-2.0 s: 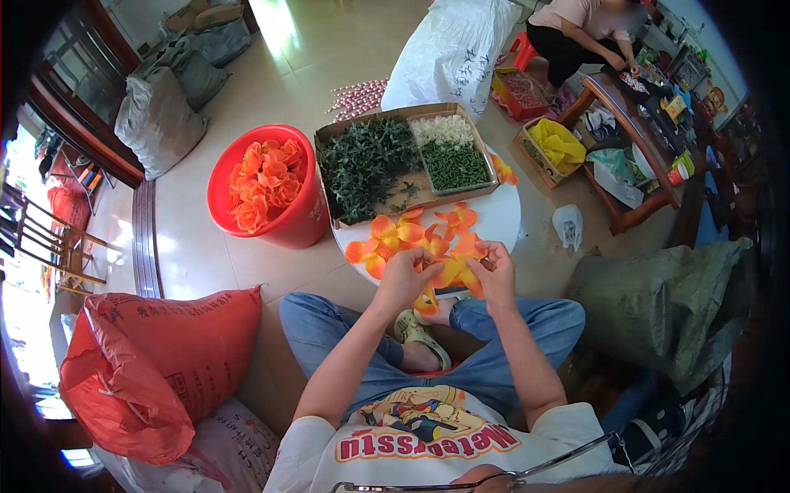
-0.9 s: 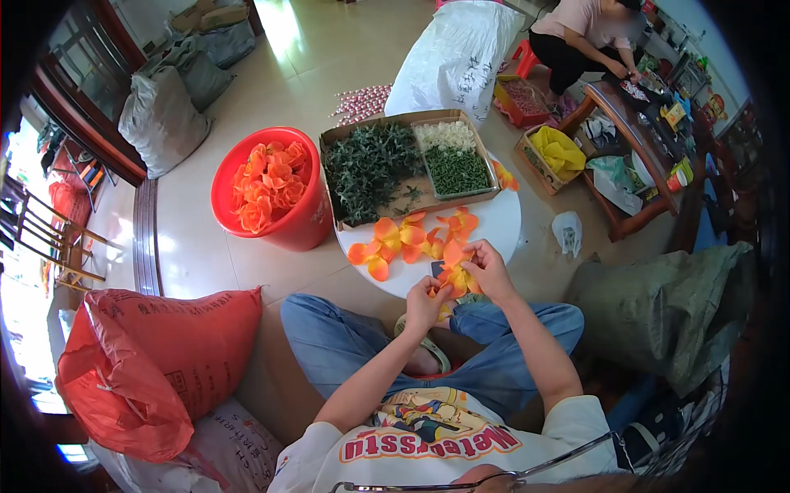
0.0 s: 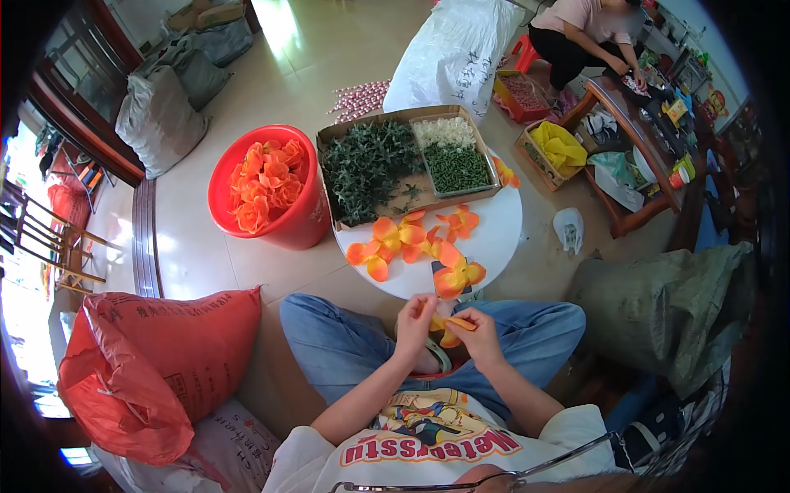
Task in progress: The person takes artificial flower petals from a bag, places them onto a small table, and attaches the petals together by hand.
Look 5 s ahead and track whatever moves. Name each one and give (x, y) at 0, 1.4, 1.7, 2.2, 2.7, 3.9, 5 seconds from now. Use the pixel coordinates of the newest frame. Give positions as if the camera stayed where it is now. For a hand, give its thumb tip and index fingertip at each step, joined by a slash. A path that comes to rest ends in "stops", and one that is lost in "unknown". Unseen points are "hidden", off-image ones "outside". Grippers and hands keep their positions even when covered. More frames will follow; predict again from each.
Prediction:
orange-yellow petal layer: (449, 328) (485, 323) (483, 328) (469, 285) (491, 302) (468, 340) (461, 346)
left hand: (433, 299)/(436, 299) (412, 285)/(413, 280) (431, 273)/(440, 282) (434, 276)/(424, 265) (419, 282)/(409, 271) (469, 344)/(469, 354) (457, 344)/(467, 353)
right hand: (447, 326)/(451, 321) (488, 311)/(490, 307) (485, 317)/(488, 316) (462, 279)/(465, 267) (489, 291)/(486, 278) (488, 324)/(458, 320) (465, 340)/(461, 331)

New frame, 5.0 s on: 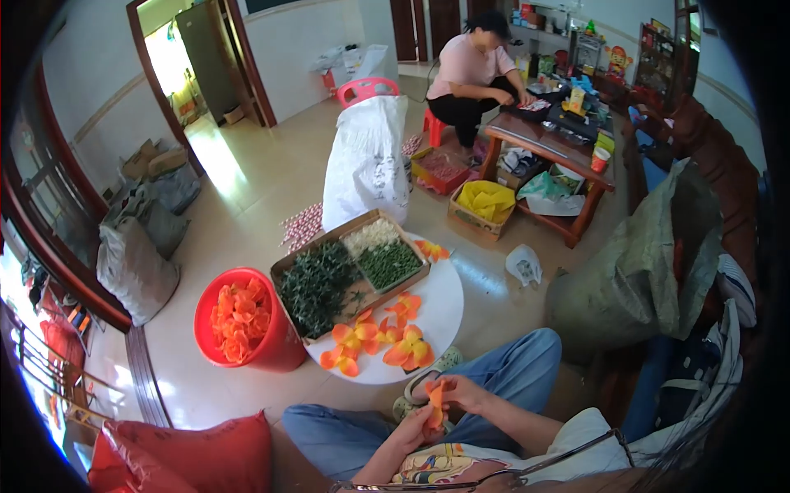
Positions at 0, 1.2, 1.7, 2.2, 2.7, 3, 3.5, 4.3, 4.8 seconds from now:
orange-yellow petal layer: (436, 404) (417, 393) (428, 399) (432, 405) (436, 396) (437, 401) (434, 402) (430, 398) (430, 406)
left hand: (430, 403)/(444, 408) (417, 396)/(420, 392) (426, 405)/(428, 400) (434, 406)/(438, 403) (435, 400)/(442, 398) (435, 402)/(439, 399) (433, 405)/(434, 402) stops
right hand: (436, 398)/(431, 392) (576, 297)/(562, 289) (541, 301)/(533, 300) (515, 335)/(519, 330) (455, 375)/(447, 377) (442, 397)/(437, 393) (448, 397)/(442, 396) (437, 402)/(437, 400) (440, 415)/(433, 411)

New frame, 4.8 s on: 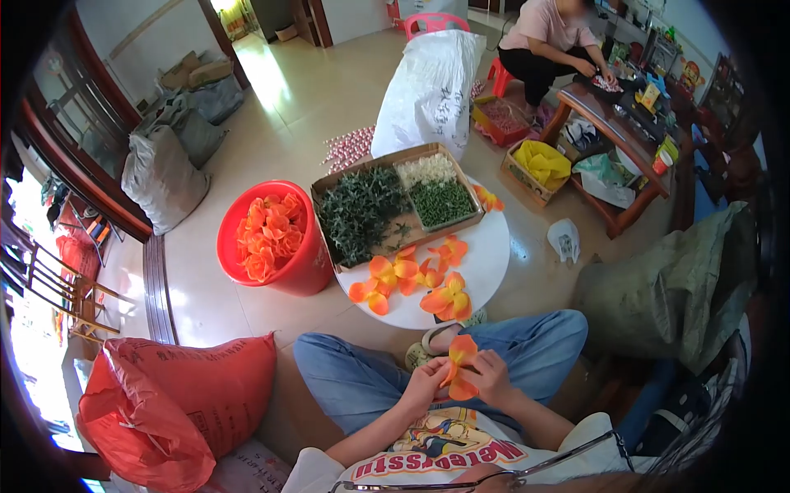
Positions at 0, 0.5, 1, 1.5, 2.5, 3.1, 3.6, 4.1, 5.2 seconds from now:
orange-yellow petal layer: (459, 366) (460, 365) hidden hidden (443, 378) (450, 366) (461, 350) (451, 287) (453, 296)
left hand: (452, 367)/(456, 362) (464, 387)/(467, 364) (451, 374)/(455, 370) (436, 366)/(443, 367) (442, 367)/(447, 365) (442, 362)/(446, 360) (451, 351)/(455, 348) (436, 287)/(435, 284) (441, 282)/(438, 282)
right hand: (467, 378)/(462, 372) (465, 378)/(464, 370) (463, 387)/(458, 379) (463, 386)/(458, 377) (458, 374)/(457, 372) (457, 367)/(463, 356) (465, 352)/(465, 344) (458, 291)/(457, 282) (457, 296)/(458, 287)

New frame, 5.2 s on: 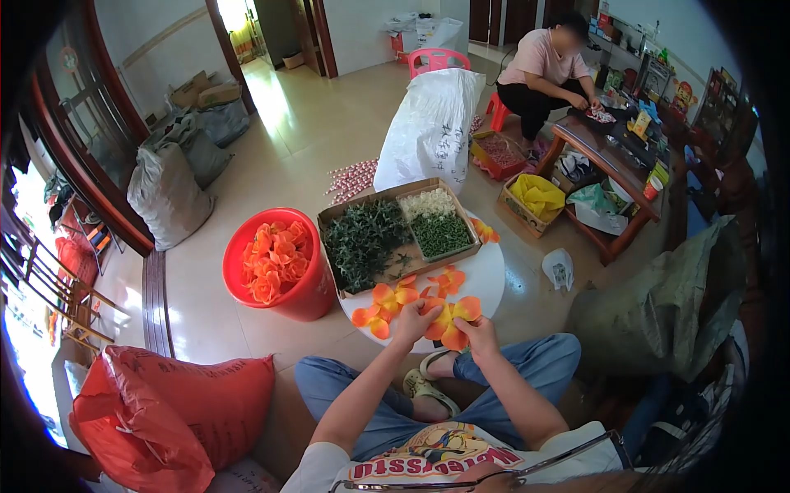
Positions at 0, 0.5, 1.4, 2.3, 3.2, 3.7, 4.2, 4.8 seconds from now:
left hand: (440, 307)/(437, 307) (454, 323)/(450, 316) (452, 323)/(447, 317) (450, 322)/(447, 317) (447, 327)/(444, 318) (445, 330)/(436, 312) (435, 341)/(419, 320) (421, 318)/(428, 317)
right hand: (455, 321)/(456, 312) (456, 320)/(456, 315) (473, 302)/(471, 308) (401, 257)/(402, 257) (456, 314)/(455, 313) (452, 323)/(453, 318) stops

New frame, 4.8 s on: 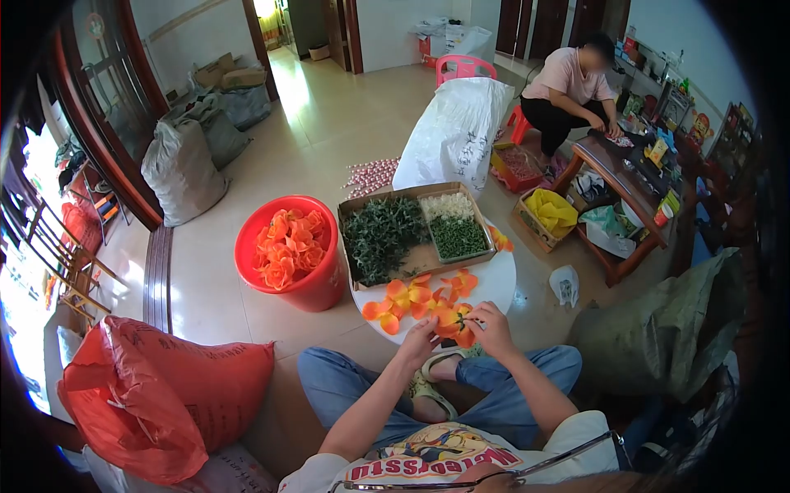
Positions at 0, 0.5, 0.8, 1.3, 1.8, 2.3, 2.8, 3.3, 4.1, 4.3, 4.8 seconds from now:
orange fabric flower head: (454, 323) (466, 314) (482, 306) (441, 328) (432, 336) (370, 316) (271, 241) (290, 235) hidden hidden hidden
left hand: (435, 317)/(441, 317) (420, 316)/(423, 311) (463, 343)/(445, 304) (444, 342)/(421, 303) (399, 344)/(409, 336) (346, 318)/(354, 320) (262, 257)/(263, 255) (410, 372)/(408, 368) (416, 383)/(415, 381) stops
right hand: (467, 323)/(470, 319) (486, 307)/(483, 303) (498, 307)/(478, 298) (453, 337)/(443, 322) (446, 340)/(434, 327) (449, 339)/(442, 330) (475, 333)/(469, 329) (488, 284)/(488, 282) (632, 287)/(639, 278) (716, 300)/(721, 299) (675, 320)/(676, 321)

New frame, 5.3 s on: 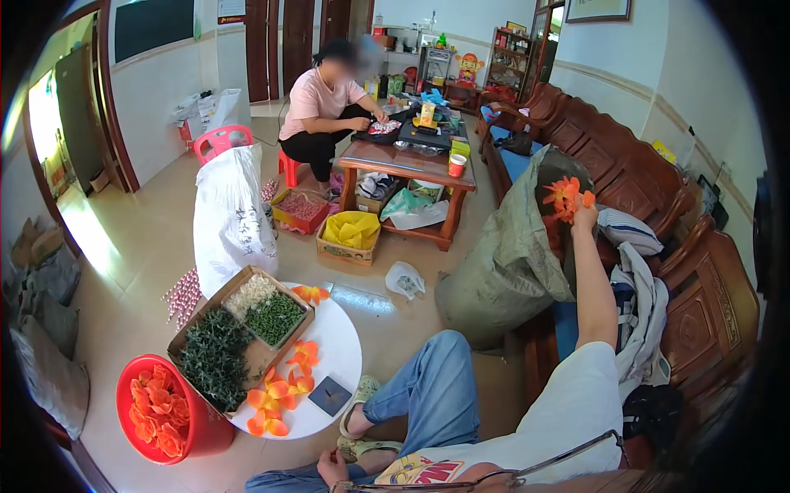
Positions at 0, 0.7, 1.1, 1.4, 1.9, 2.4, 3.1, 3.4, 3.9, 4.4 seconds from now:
bunch of orange petals: (567, 198) (563, 158) (364, 302) (318, 337) (316, 344) stops
left hand: (339, 451)/(337, 450) (337, 452)/(335, 450) (331, 453)/(328, 452) (330, 454)/(326, 452) (308, 446)/(291, 441) (302, 438)/(276, 432) (297, 419)/(274, 409) (296, 419)/(275, 410) (316, 440)/(295, 430) (323, 454)/(304, 447)
right hand: (577, 193)/(577, 192) (564, 158)/(560, 156) (369, 288)/(367, 288) (322, 325)/(322, 324) (318, 343)/(311, 317) (329, 356)/(323, 330) (308, 364)/(298, 361) (305, 368)/(297, 366) (357, 342)/(347, 340) (316, 323)/(312, 318)

